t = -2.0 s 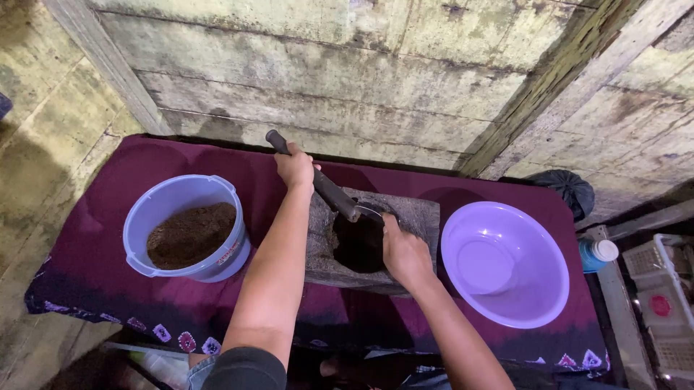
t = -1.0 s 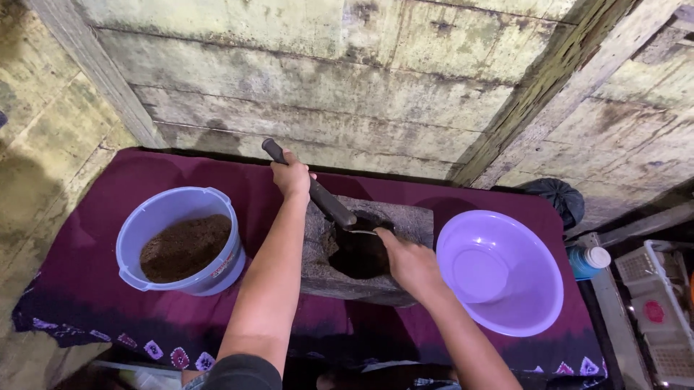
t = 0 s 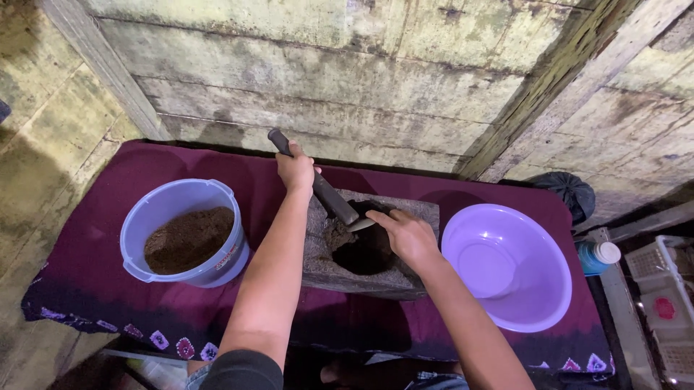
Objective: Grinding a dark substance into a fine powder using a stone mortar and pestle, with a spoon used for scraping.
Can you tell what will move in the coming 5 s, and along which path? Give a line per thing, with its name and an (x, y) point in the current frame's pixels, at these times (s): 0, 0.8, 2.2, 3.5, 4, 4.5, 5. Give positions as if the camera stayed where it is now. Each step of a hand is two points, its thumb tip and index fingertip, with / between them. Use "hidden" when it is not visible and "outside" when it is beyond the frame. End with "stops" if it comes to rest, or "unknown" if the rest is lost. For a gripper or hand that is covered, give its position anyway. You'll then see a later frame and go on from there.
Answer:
left hand: (293, 142)/(296, 152) (293, 143)/(296, 152) (293, 142)/(296, 151) (294, 148)/(284, 148) stops
right hand: (392, 224)/(368, 213) (390, 225)/(367, 218) (393, 220)/(374, 212) (396, 235)/(383, 217) (388, 238)/(377, 220) (384, 247)/(371, 227) (389, 236)/(367, 222)

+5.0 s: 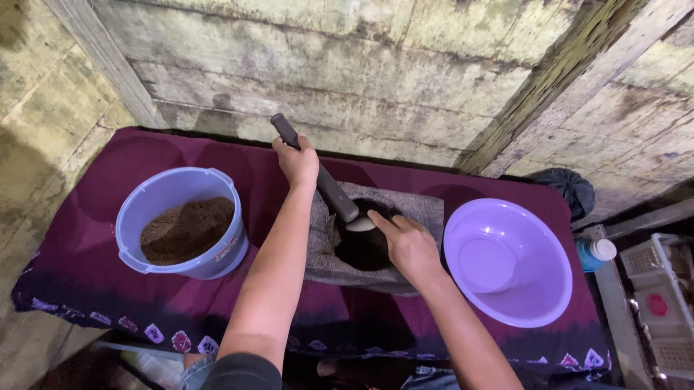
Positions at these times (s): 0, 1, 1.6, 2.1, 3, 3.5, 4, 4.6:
metal spoon: (378, 223) (382, 221) (384, 231) (379, 227) (380, 231) (390, 231) (389, 230) (395, 229)
left hand: (301, 138)/(285, 140) (299, 138)/(286, 140) (297, 137)/(290, 137) (298, 136)/(291, 136) (300, 136)/(289, 138) (299, 135)/(299, 133) (297, 135)/(298, 133) (300, 128)/(299, 125)
right hand: (393, 229)/(372, 215) (395, 223)/(374, 210) (370, 235)/(373, 227) (367, 229)/(367, 222) (368, 234)/(371, 227) (385, 233)/(383, 228) (380, 233)/(380, 225) (393, 231)/(389, 217)

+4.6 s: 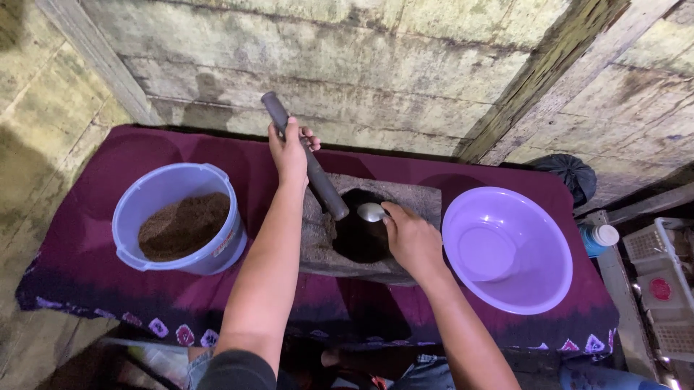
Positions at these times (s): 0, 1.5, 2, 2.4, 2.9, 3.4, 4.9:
metal spoon: (390, 219) (384, 216) (383, 213) (385, 212) (401, 208) (417, 180) (380, 197)
left hand: (290, 119)/(290, 117) (283, 129)/(283, 135) (281, 129)/(282, 135) (280, 130)/(282, 135) (281, 131)/(281, 135) (280, 131)/(280, 136) (288, 130)/(288, 132)
right hand: (388, 220)/(384, 206) (392, 233)/(391, 224) (397, 234)/(393, 219) (396, 220)/(389, 209) (415, 216)/(398, 203) (430, 184)/(419, 181) (385, 196)/(375, 191)

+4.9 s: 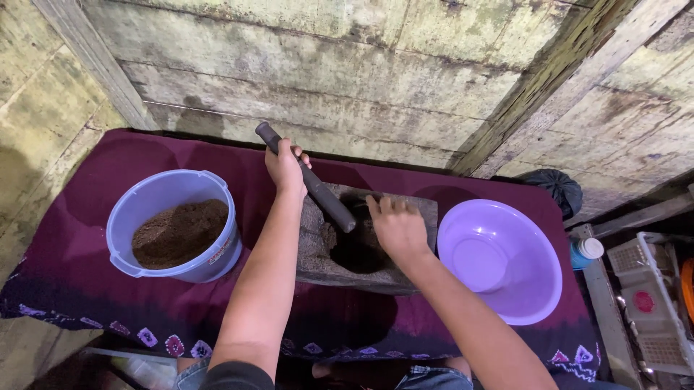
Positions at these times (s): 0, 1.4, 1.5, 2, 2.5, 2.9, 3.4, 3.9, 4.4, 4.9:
metal spoon: (378, 208) (373, 229) (378, 225) (375, 227) (378, 232) (380, 259) (384, 215) (381, 212) (386, 230) (375, 223)
right hand: (384, 207)/(374, 202) (374, 230)/(375, 238) (381, 232)/(382, 234) (377, 223)/(377, 232) (392, 234)/(380, 235) (383, 251)/(395, 264) (387, 214)/(378, 214) (394, 222)/(392, 228) (388, 226)/(400, 236) (374, 222)/(376, 226)

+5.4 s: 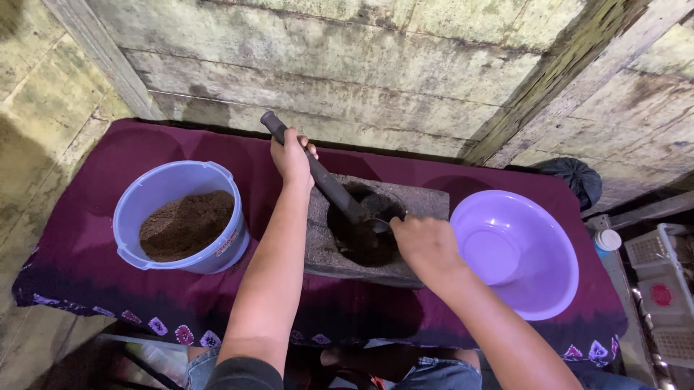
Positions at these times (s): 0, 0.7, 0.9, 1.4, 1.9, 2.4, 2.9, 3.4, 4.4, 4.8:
dark cylindrical pestle: (316, 168) (316, 169) (316, 168) (313, 169) (340, 195) (349, 233) (339, 240) (348, 246) (356, 248) (368, 245)
metal spoon: (390, 226) (401, 221) (431, 185) (419, 167) (417, 171) stops
left hand: (295, 129)/(295, 131) (295, 127)/(295, 131) (294, 128)/(295, 131) (292, 130)/(292, 132) (347, 157)/(345, 163) (365, 194)/(355, 233) (344, 210)/(339, 237) (357, 228)/(348, 253) (373, 230)/(352, 253) (384, 230)/(368, 255)
right hand: (410, 225)/(408, 242) (421, 222)/(414, 229) (445, 193)/(447, 192) (428, 178)/(428, 182) (424, 181)/(426, 185) stops

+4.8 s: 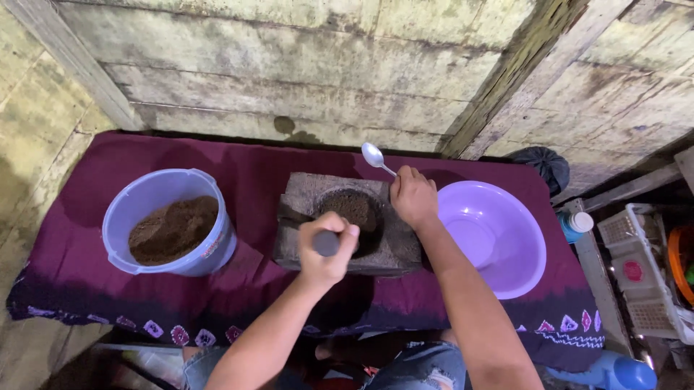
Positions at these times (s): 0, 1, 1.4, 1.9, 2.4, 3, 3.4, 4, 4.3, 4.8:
dark cylindrical pestle: (339, 237) (325, 241) (318, 245) (347, 237) (323, 234) (324, 229) (317, 232) (323, 227) (314, 228) (299, 233)
metal spoon: (390, 171) (389, 171) (390, 172) (389, 171) (385, 173) (383, 172) (384, 172) (380, 184) (378, 208) (377, 216)
left hand: (353, 223)/(340, 247) (339, 219)/(331, 244) (330, 223)/(314, 254) (371, 227)/(360, 243) (338, 215)/(327, 233) (341, 206)/(332, 224) (325, 204)/(319, 228) (332, 204)/(326, 226) (318, 203)/(311, 226) (302, 207)/(292, 236)
right hand: (398, 181)/(401, 182) (397, 182)/(400, 183) (398, 181)/(401, 183) (396, 180)/(401, 181) (393, 179)/(395, 181) (392, 179)/(396, 182) (393, 179)/(397, 181) (388, 195)/(389, 193) (392, 214)/(380, 211) (387, 223)/(382, 225)

